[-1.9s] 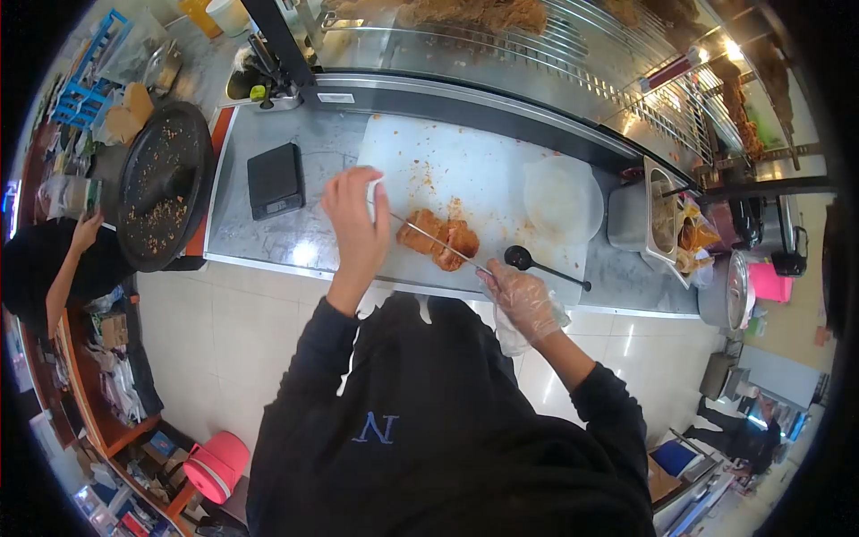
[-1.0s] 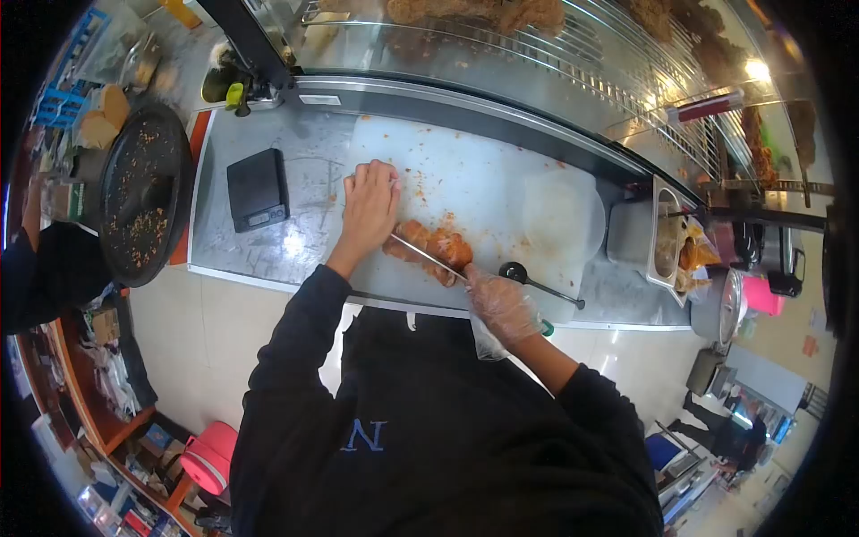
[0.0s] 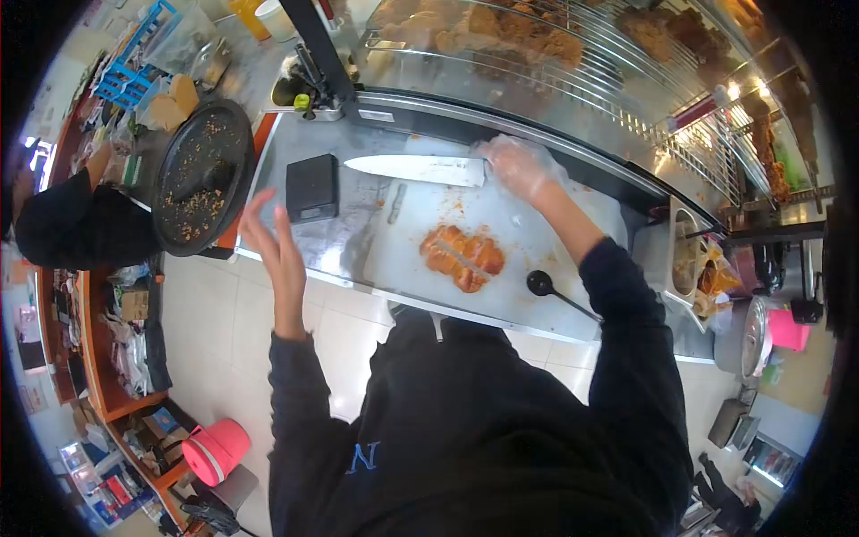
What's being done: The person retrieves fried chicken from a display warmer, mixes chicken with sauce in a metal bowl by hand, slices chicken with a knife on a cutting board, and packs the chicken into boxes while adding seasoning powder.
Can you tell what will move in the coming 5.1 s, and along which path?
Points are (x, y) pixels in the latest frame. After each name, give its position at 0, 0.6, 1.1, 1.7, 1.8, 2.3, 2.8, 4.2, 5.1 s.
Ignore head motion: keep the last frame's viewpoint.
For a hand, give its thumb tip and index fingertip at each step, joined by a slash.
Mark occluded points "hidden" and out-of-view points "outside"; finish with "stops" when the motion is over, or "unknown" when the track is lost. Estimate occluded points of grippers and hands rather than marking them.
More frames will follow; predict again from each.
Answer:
sliced fried chicken: (462, 256) (445, 229) (484, 228) (169, 101) (125, 96) (165, 77) (159, 126) (141, 161) (141, 161)
brown paper box: (172, 103) (172, 103) (172, 103) (172, 103) (172, 103) (170, 100) (158, 127) (141, 159) (141, 159)
seasoning powder jar: (278, 19) (278, 19) (278, 19) (278, 19) (278, 19) (278, 19) (278, 19) (278, 17) (123, 202)
white jar lid: hidden (273, 7) (273, 7) (273, 7) (273, 7) (273, 7) (273, 7) (272, 7) (105, 190)
clear plastic glove: (521, 166) (449, 253) (467, 237) (159, 110) (119, 105) (163, 78) (153, 112) (240, 166) (165, 106)
left hand: (282, 208)/(272, 194) (182, 294)/(180, 286) (156, 241)/(153, 231) (119, 230)/(115, 226) (117, 231)/(114, 228) (152, 117)/(149, 107) (142, 144)/(138, 137) (290, 18)/(261, 15) (118, 180)/(134, 163)
right hand: (483, 168)/(479, 151) (403, 235)/(436, 210) (463, 215)/(475, 204) (156, 74)/(146, 73) (114, 75)/(111, 77) (152, 67)/(156, 67) (136, 114)/(141, 114) (225, 127)/(248, 103) (142, 102)/(152, 64)

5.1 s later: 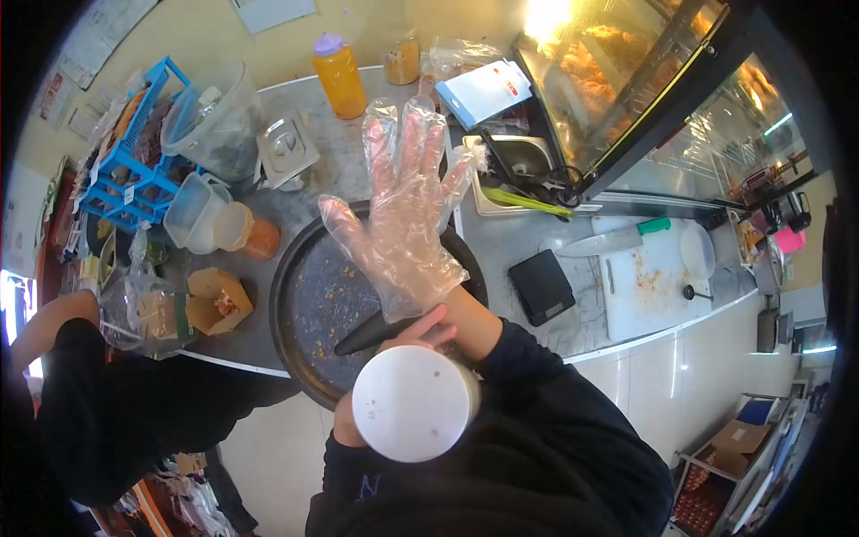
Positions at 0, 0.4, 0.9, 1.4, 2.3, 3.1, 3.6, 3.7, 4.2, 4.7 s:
seasoning powder jar: (423, 400) (434, 402) (388, 428) (399, 436) (368, 387) (421, 435) (406, 422) (408, 419) (329, 354) (319, 334)
white jar lid: (411, 403) (403, 396) (387, 424) (402, 434) (376, 360) (454, 440) (474, 424) (456, 404) (507, 250) (506, 243)
lime green measuring spoon: (525, 203) (525, 203) (525, 203) (525, 203) (525, 203) (525, 203) (525, 203) (525, 203) (525, 203) (497, 182)
clear plastic glove: (403, 215) (437, 240) (389, 308) (315, 295) (345, 314) stops
left hand: (385, 368)/(419, 327) (356, 331)/(383, 280) (295, 324)/(313, 268) (320, 274)/(298, 247) (376, 443)/(358, 345) (393, 463)/(452, 416) (387, 434)/(440, 372) (388, 460)/(429, 388) (356, 357)/(296, 315) (329, 336)/(249, 323)
right hand: (338, 204)/(385, 127) (356, 238)/(408, 146) (338, 326)/(350, 261) (357, 357)/(331, 422) (356, 452)/(332, 301) (420, 444)/(434, 418) (473, 454)/(514, 436) (458, 431)/(493, 420) (496, 245)/(501, 235) (519, 181)/(518, 175)

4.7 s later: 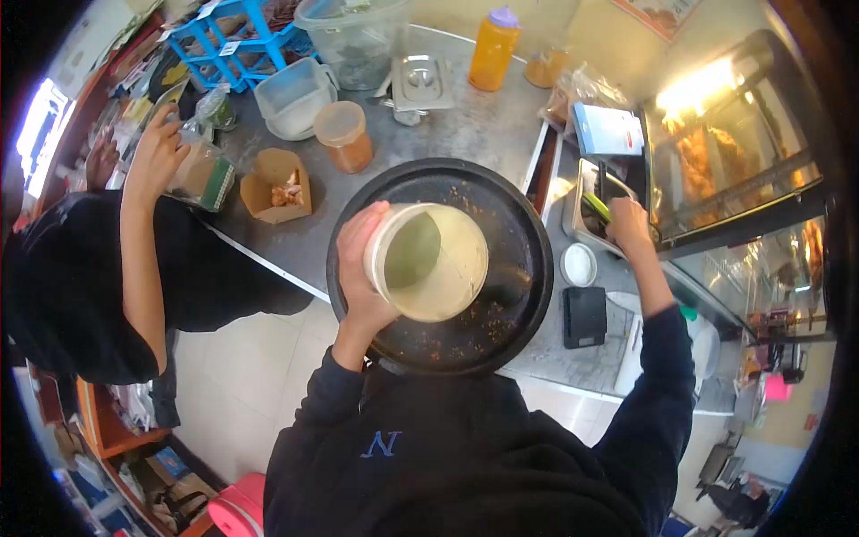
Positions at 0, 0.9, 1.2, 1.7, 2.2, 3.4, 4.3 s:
seasoning powder jar: (427, 262) (326, 256) (309, 241) (309, 235) (298, 261) (278, 285) (405, 250)
lime green measuring spoon: (599, 209) (356, 282) (326, 226) (311, 205) (311, 148) (315, 147) (473, 369)
left hand: (433, 269)/(372, 215) (300, 264)/(239, 256) (281, 254)/(219, 241) (271, 249)/(216, 236) (269, 266)/(220, 260) (268, 284)/(210, 281) (431, 292)/(377, 223)
right hand: (615, 219)/(616, 213) (347, 295)/(359, 267) (343, 221)/(343, 211) (314, 192)/(312, 191) (316, 135)/(321, 131) (308, 146)/(314, 132) (497, 383)/(496, 374)

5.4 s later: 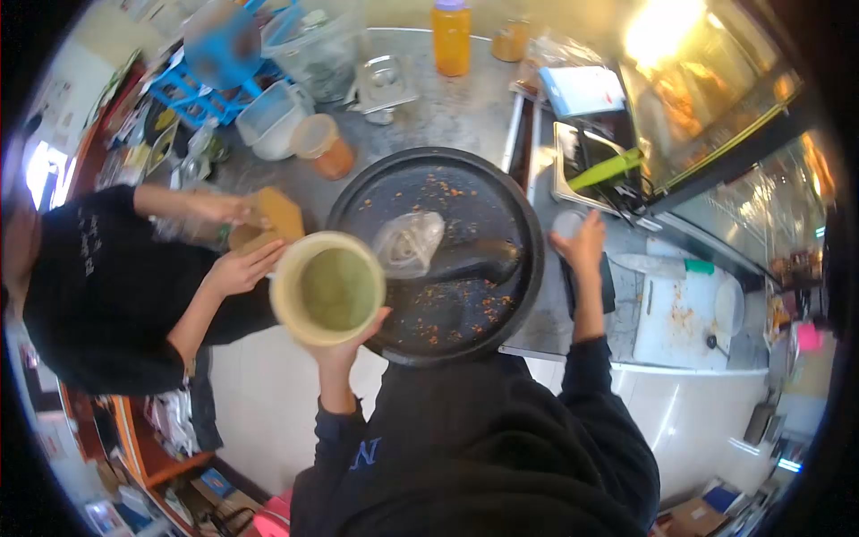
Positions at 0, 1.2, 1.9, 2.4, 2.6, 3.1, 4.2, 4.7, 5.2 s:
seasoning powder jar: (327, 289) (433, 202) (427, 91) (462, 111) (462, 111) (462, 111) (462, 111) (462, 111) hidden
white jar lid: (570, 227) (405, 204) (404, 69) (462, 91) (462, 91) (462, 91) (462, 91) hidden hidden
clear plastic glove: (408, 243) (408, 243) (408, 243) (408, 243) (408, 243) (352, 281) (484, 332) (484, 332) hidden
steel pan with tongs: hidden hidden hidden hidden hidden (761, 309) (761, 309) (769, 311) (783, 334)
left hand: (383, 312)/(310, 271) (420, 219)/(369, 184) (446, 118)/(372, 80) (342, 225)/(298, 177) (389, 242)/(381, 226) (339, 307)/(337, 300) (739, 379)/(746, 371) (798, 270)/(805, 253) (805, 283)/(812, 264)
right hand: (553, 234)/(592, 209) (372, 212)/(400, 141) (381, 98)/(387, 50) (451, 118)/(467, 87) (515, 281)/(524, 278) (391, 282)/(394, 272) (749, 405)/(743, 401) (770, 334)/(767, 327) (764, 365)/(761, 351)

